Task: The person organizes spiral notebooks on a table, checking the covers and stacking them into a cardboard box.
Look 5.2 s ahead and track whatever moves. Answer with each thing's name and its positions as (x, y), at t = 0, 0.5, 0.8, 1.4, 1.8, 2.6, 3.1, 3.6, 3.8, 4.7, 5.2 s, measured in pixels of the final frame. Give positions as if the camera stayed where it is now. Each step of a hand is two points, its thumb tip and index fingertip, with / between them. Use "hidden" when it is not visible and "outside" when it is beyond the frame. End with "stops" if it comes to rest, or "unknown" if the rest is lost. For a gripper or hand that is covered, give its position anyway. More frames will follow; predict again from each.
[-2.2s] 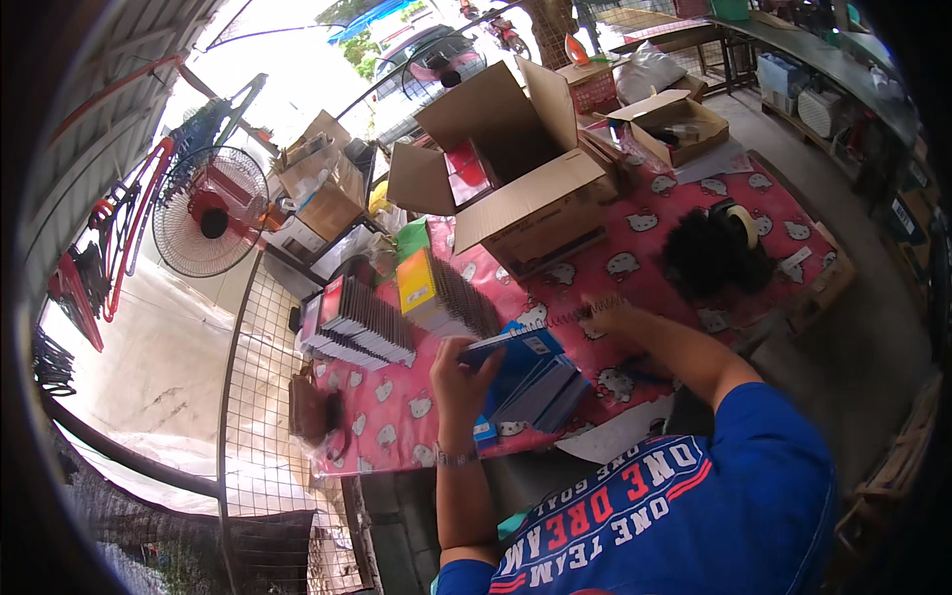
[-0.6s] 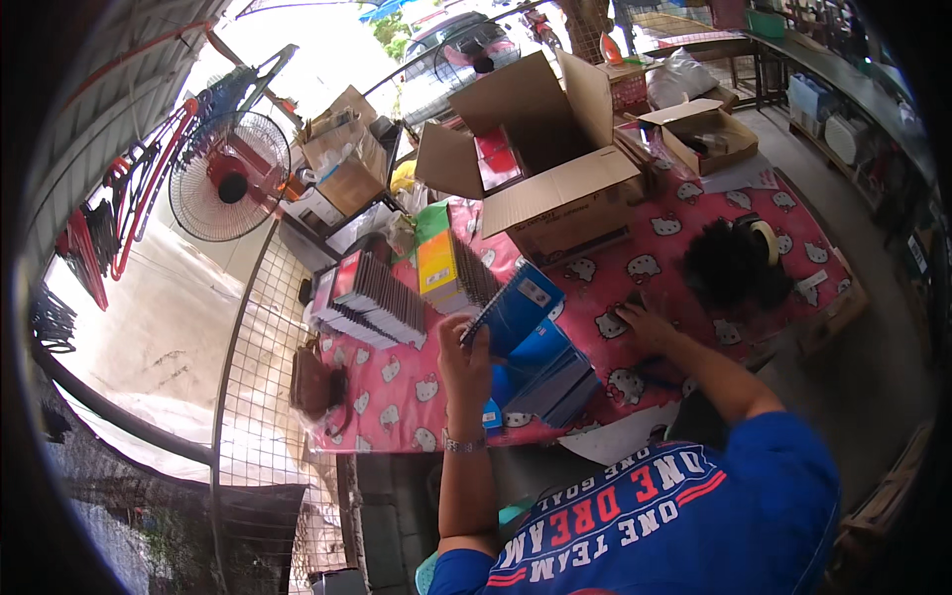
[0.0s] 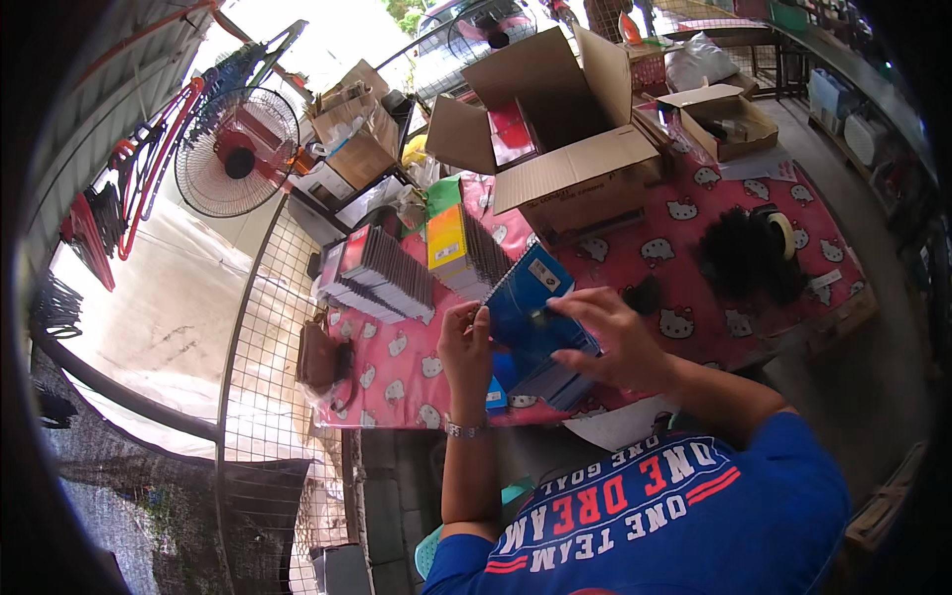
blue spiral notebook: (524, 297) (522, 287) (464, 302) (503, 398) stops
blue spiral notebook: (535, 354) (535, 354) (535, 354) (535, 354) (545, 334) (544, 317) (553, 310) (560, 315) (563, 323) (544, 323) (543, 320)
small dark block: (643, 296) (643, 296) (643, 296) (643, 296) (643, 296) (643, 296) (643, 296) (643, 296) (643, 296) (553, 263) (526, 277)
blue-handled pliers: (565, 321) (527, 340) (591, 300) (655, 363) stops
left hand: (485, 310)/(480, 305) (489, 326)/(487, 320) (443, 340)/(443, 336) (470, 349)/(460, 341) (551, 375)/(555, 353) (535, 319)/(531, 309) (552, 309)/(546, 300) (560, 320)/(561, 295) (561, 321)/(557, 300) (515, 318)/(501, 303) (507, 314)/(499, 302)
right hand: (566, 354)/(562, 301) (533, 364)/(521, 331) (582, 321)/(577, 284) (703, 270)/(707, 265) (701, 251)/(697, 240) (569, 308)/(556, 299) (587, 298)/(564, 284) (582, 307)/(559, 276) (589, 268)/(585, 255) (558, 274)/(533, 273) (549, 269)/(518, 275)

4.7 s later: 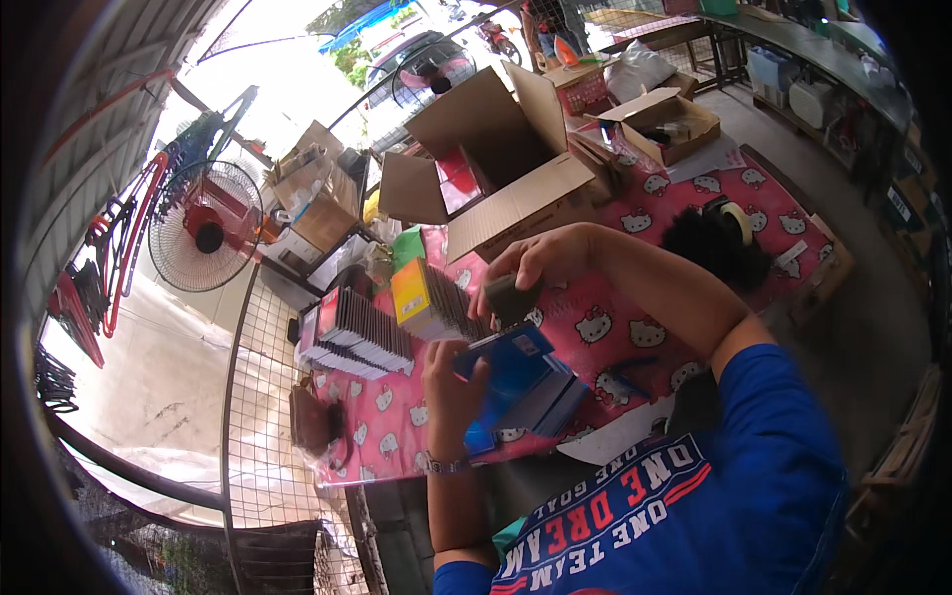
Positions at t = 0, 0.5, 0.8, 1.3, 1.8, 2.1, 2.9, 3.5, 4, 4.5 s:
blue spiral notebook: (506, 358) (508, 356) (509, 358) (506, 345) (482, 322) (468, 335) (455, 421) (478, 424) stops
blue spiral notebook: hidden hidden hidden (506, 380) (506, 380) (506, 380) (506, 380) (506, 380) (507, 372) (502, 359)
small dark block: (509, 300) (485, 318) (478, 316) (606, 315) (609, 315) (609, 315) (609, 315) (609, 315) (609, 315) hidden
blue-handled pliers: (631, 373) (631, 373) (631, 373) (631, 373) (541, 365) (513, 379) (623, 382) stops
left hand: (483, 358)/(467, 346) (476, 355)/(466, 346) (476, 355)/(464, 342) (467, 354)/(465, 351) (473, 355)/(464, 342) (461, 368)/(452, 357) (430, 422)/(430, 417) (450, 381)/(445, 371) (520, 400)/(518, 381) (504, 364)/(493, 356)
right hand: (512, 311)/(492, 314) (502, 308)/(476, 317) (487, 310)/(469, 319) (610, 357)/(608, 319) (554, 384)/(537, 336) (523, 406)/(497, 363) (643, 320)/(643, 306) (672, 277)/(674, 265) (610, 273)/(595, 259) (531, 340)/(510, 335)

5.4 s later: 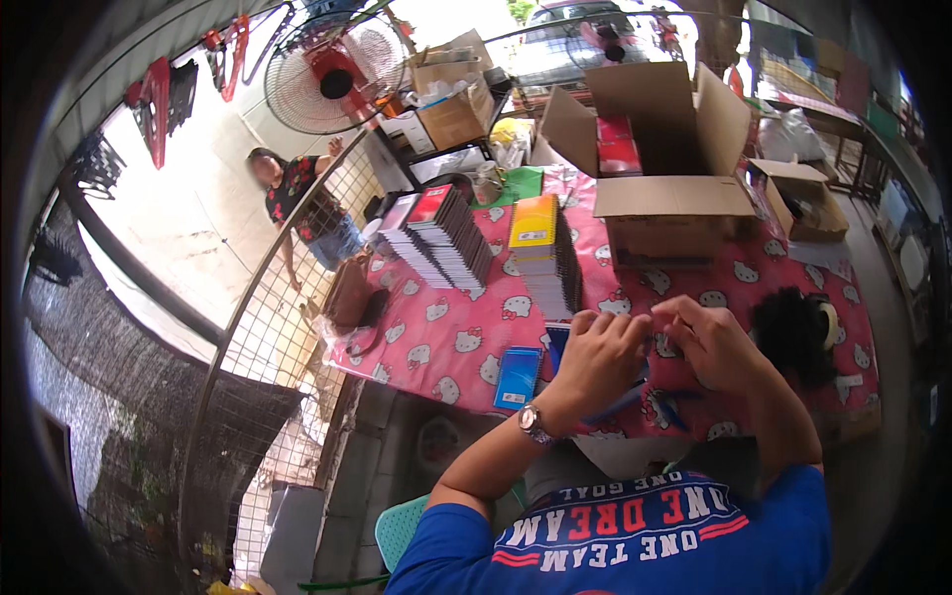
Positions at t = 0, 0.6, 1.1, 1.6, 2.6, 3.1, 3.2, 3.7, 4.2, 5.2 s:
blue spiral notebook: (602, 339) (600, 337) (624, 342) (621, 344) (610, 347) (613, 348) (608, 349) (604, 319) (606, 322) (512, 370)
small dark block: hidden (674, 344) (653, 316) (655, 308) (638, 292) (618, 296) (615, 303) (695, 334) stops
blue-handled pliers: (669, 408) (669, 408) (669, 408) (669, 408) (669, 408) (669, 408) (669, 408) (665, 410) (680, 354) (684, 373)
left hand: (637, 348)/(643, 320) (645, 341)/(640, 328) (635, 345)/(617, 327) (639, 348)/(622, 317) (603, 331)/(588, 313) (607, 332)/(595, 312) (603, 331)/(591, 312) (576, 316)/(577, 310) (574, 325)/(570, 318) (483, 374)/(478, 371)
right hand: (667, 336)/(659, 312) (671, 355)/(687, 324) (685, 326)/(639, 309) (692, 323)/(644, 299) (682, 283)/(623, 282) (638, 317)/(604, 300) (643, 311)/(607, 296) (673, 406)/(689, 374) (669, 373)/(679, 336) (675, 387)/(680, 362)

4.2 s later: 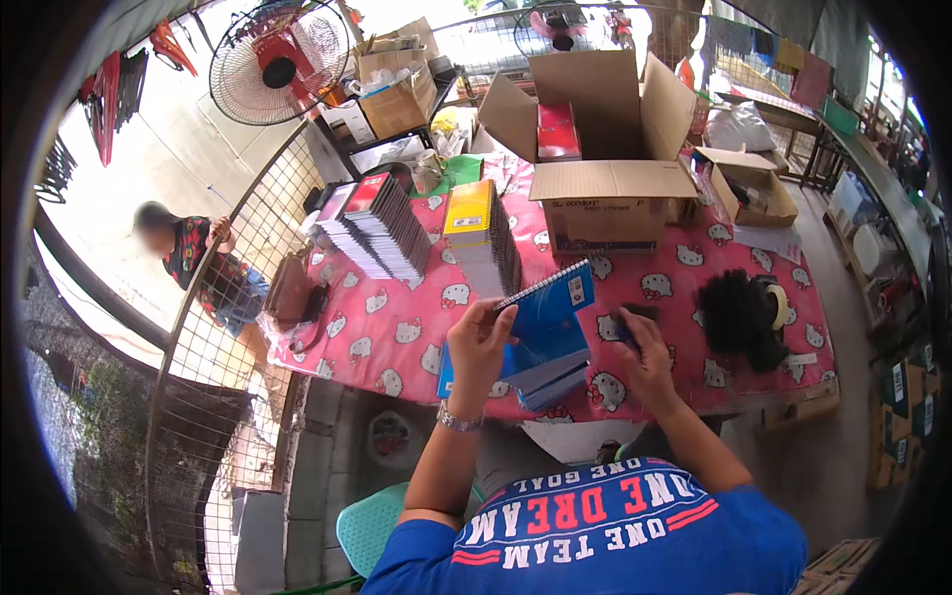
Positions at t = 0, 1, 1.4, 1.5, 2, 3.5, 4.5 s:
blue spiral notebook: (546, 303) (456, 355) (472, 366) stops
blue spiral notebook: (543, 351) (543, 351) (543, 351) (543, 351) (555, 328) (556, 324) (541, 330)
small dark block: (643, 315) (643, 315) (643, 315) (643, 315) (643, 315) (643, 315) (599, 265)
blue-handled pliers: (626, 335) (631, 352) (643, 387) stops
left hand: (514, 308)/(510, 301) (426, 362)/(422, 360) (440, 353)/(433, 348) (488, 346)/(483, 336) (538, 339)/(544, 329) (550, 325)/(553, 311) (546, 330)/(534, 311)
right hand: (615, 354)/(625, 317) (624, 368)/(628, 343) (686, 325)/(693, 321) (699, 323)/(704, 321) (703, 308)/(706, 298) (596, 331)/(577, 317) (596, 276)/(582, 267)

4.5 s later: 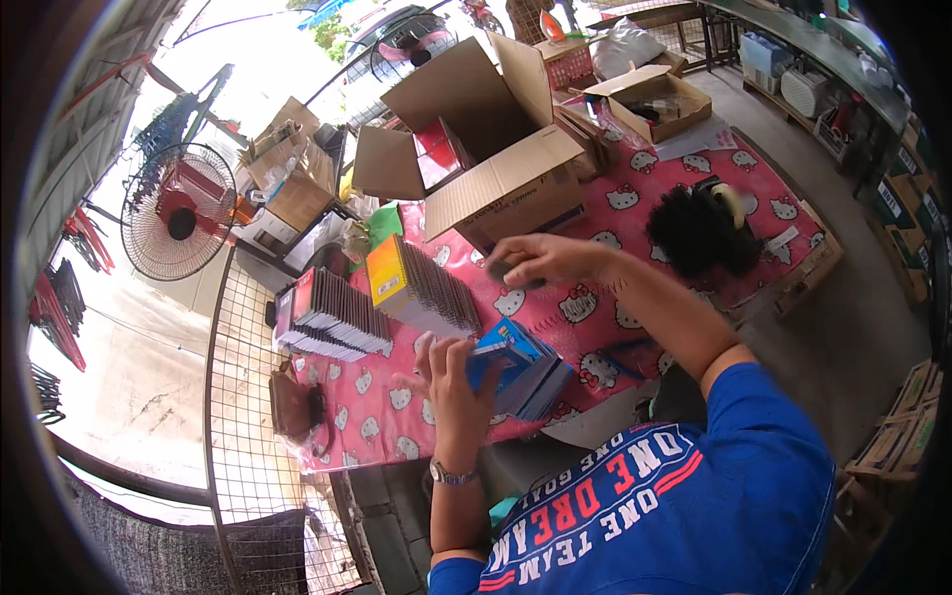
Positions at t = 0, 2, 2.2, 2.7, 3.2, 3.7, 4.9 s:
blue spiral notebook: (491, 357) (498, 302) (504, 310) (519, 307) (441, 317) (458, 421) hidden
blue spiral notebook: hidden (518, 366) (518, 366) (518, 366) (518, 366) (518, 366) (500, 338)
small dark block: (515, 272) (605, 286) stops
blue-handled pliers: (625, 357) (625, 357) (614, 365) (550, 367) (524, 379) (631, 361) (631, 361)
left hand: (495, 355)/(475, 345) (477, 334)/(468, 321) (484, 340)/(474, 326) (505, 343)/(497, 325) (423, 376)/(411, 365) (446, 388)/(448, 380) (491, 340)/(488, 324)
right hand: (520, 281)/(507, 277) (610, 356)/(608, 324) (607, 371)/(606, 335) (568, 369)/(542, 331) (542, 393)/(512, 369) (638, 300)/(640, 287) (626, 233)/(617, 215)

